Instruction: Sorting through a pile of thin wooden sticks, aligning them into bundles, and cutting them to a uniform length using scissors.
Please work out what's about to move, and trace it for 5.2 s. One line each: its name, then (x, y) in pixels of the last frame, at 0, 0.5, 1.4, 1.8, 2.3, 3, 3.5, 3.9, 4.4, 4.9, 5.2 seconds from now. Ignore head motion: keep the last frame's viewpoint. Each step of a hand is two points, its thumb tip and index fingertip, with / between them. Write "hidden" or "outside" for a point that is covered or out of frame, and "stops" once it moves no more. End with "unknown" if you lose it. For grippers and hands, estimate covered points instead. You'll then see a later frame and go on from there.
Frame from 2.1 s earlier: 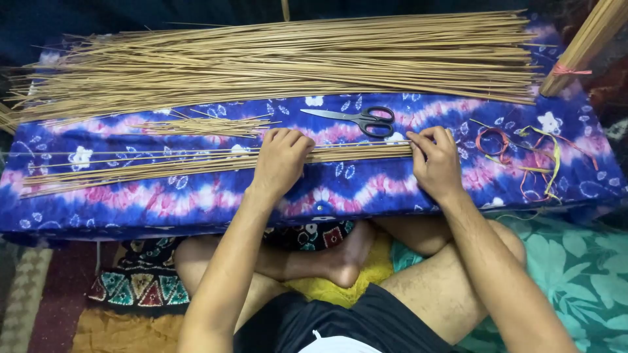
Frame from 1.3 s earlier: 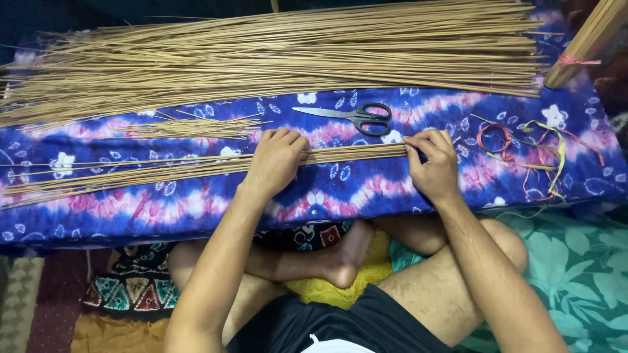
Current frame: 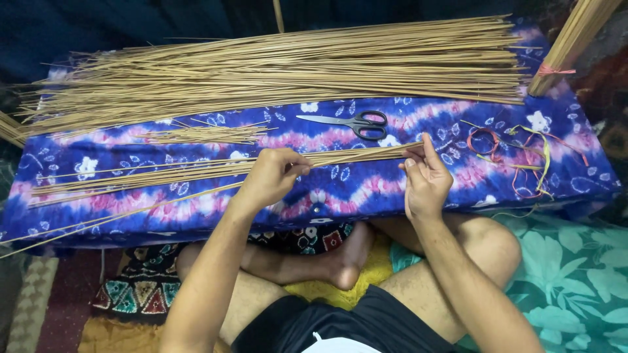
pair of thin wooden sticks: (211, 192) (219, 191) (286, 177) (331, 172) (384, 185) (434, 220) (413, 254) (401, 219) (381, 218) (381, 222) (383, 225)
left hand: (308, 169)/(311, 168) (331, 178)/(333, 180) (333, 178)/(327, 184) (298, 171)/(293, 172) (317, 180)/(316, 163) (322, 183)/(322, 165) (321, 186)/(323, 166) (295, 166)/(290, 156) (313, 157)/(320, 145) (308, 162)/(316, 152) (308, 162)/(316, 151)
right hand: (406, 160)/(426, 135) (360, 180)/(352, 167) (351, 188)/(347, 182) (390, 179)/(384, 178) (370, 188)/(361, 182) (371, 200)/(358, 189) (358, 207)/(339, 193) (368, 190)/(350, 182) (356, 200)/(336, 189) (371, 132)/(371, 120) (375, 137)/(380, 128)

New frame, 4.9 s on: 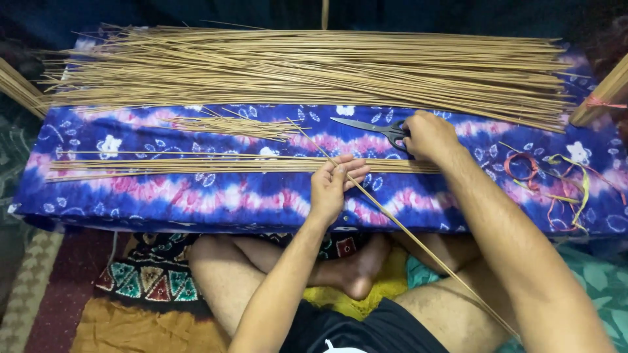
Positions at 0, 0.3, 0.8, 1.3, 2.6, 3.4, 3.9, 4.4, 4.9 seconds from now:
black-handled scissors: (385, 130) (389, 134) (392, 144) (381, 159) (362, 153) (388, 129) stops
pair of thin wooden sticks: (412, 236) (415, 240) (415, 242) (417, 243) (423, 259) (439, 272) (438, 268) (437, 231) (479, 221)
left hand: (342, 165)/(351, 156) (343, 166)/(352, 155) (342, 166)/(352, 156) (345, 166)/(354, 157) (346, 170)/(357, 158) (344, 168)/(355, 158) (344, 167)/(355, 160) (293, 142)/(301, 131) (310, 149)/(289, 122)
right hand: (404, 141)/(405, 129) (412, 147)/(417, 139) (402, 167)/(418, 148) (381, 183)/(417, 164) (373, 166)/(393, 144) (401, 141)/(411, 130) (403, 131)/(407, 126) (380, 194)/(373, 205) (373, 180)/(372, 190)

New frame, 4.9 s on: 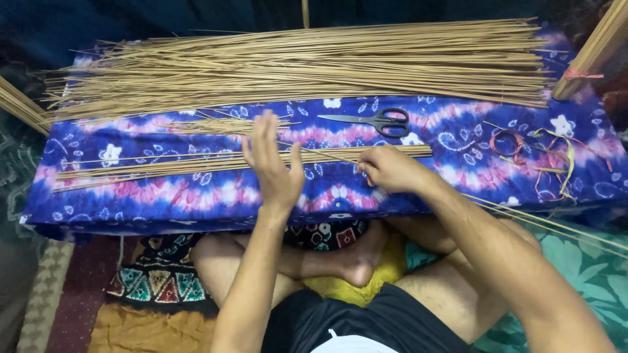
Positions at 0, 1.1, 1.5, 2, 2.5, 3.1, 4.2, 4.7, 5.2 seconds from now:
pair of thin wooden sticks: (466, 197) (406, 174) (357, 169) (289, 162) (247, 165) (249, 163) hidden hidden hidden
left hand: (299, 141)/(276, 116) (342, 168)/(337, 167) (337, 169)/(331, 168) (306, 163)/(302, 163) (315, 156)/(313, 156) (325, 147)/(324, 147) (326, 151)/(323, 150) stops
right hand: (362, 166)/(362, 177) (372, 175)/(369, 176) (381, 174)/(382, 178) (405, 166)/(402, 166) (424, 157)/(415, 154) (435, 146)/(436, 138) (435, 148)/(433, 142) stops

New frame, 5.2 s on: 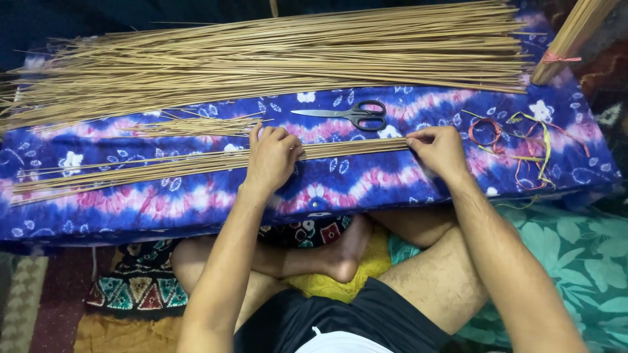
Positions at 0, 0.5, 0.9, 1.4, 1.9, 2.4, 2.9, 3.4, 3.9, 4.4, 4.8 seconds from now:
right hand: (410, 142)/(408, 135) (414, 141)/(411, 134) (418, 145)/(413, 138) (416, 146)/(408, 137) (416, 147)/(407, 139) (417, 146)/(408, 140) (414, 146)/(408, 140) (413, 145)/(408, 140) (407, 155)/(407, 139) stops

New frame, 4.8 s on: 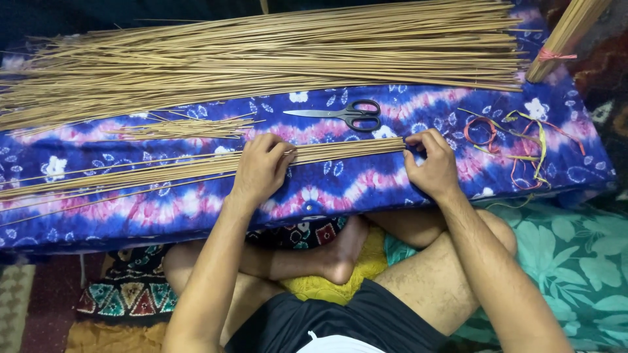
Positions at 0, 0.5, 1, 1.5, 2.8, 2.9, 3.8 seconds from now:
long thin wooden stick: hidden hidden hidden hidden (273, 140) (274, 147) (230, 159)
left hand: (293, 156)/(292, 151) (291, 158)/(292, 155) (272, 137)/(274, 133) (265, 115)/(265, 109) (307, 143)/(308, 126) (306, 147)/(309, 145) (293, 161)/(294, 161)
right hand: (406, 152)/(407, 141) (406, 146)/(406, 144) (396, 129)/(397, 126) (317, 80)/(317, 72) (348, 137)/(347, 137) (343, 146)/(344, 145) (377, 157)/(376, 154)

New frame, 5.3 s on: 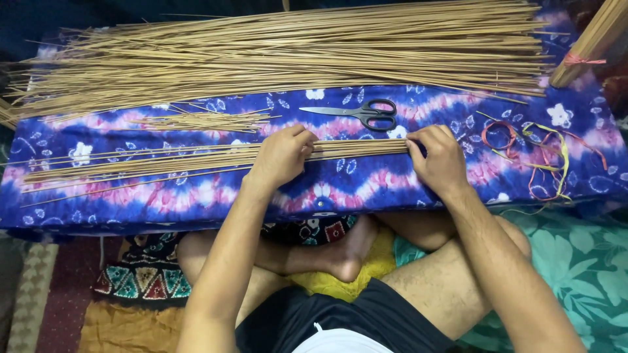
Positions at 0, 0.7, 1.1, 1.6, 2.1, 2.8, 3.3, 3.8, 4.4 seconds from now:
long thin wooden stick: (201, 149) (199, 150) (198, 149) (198, 149) (203, 159) (210, 173) (214, 177) (214, 178) (222, 171)
left hand: (310, 150)/(308, 147) (307, 157)/(305, 150) (307, 152)/(307, 146) (306, 149)/(307, 144) (302, 151)/(306, 148) (313, 157)/(319, 160) (317, 159)/(323, 162) (314, 159)/(318, 164) (332, 168)/(336, 170)
right hand: (408, 142)/(408, 139) (406, 146)/(405, 142) (408, 146)/(406, 142) (409, 144)/(407, 141) (421, 138)/(422, 130) (425, 136)/(441, 118) (426, 135)/(443, 121) (430, 135)/(446, 123) (361, 171)/(355, 167)

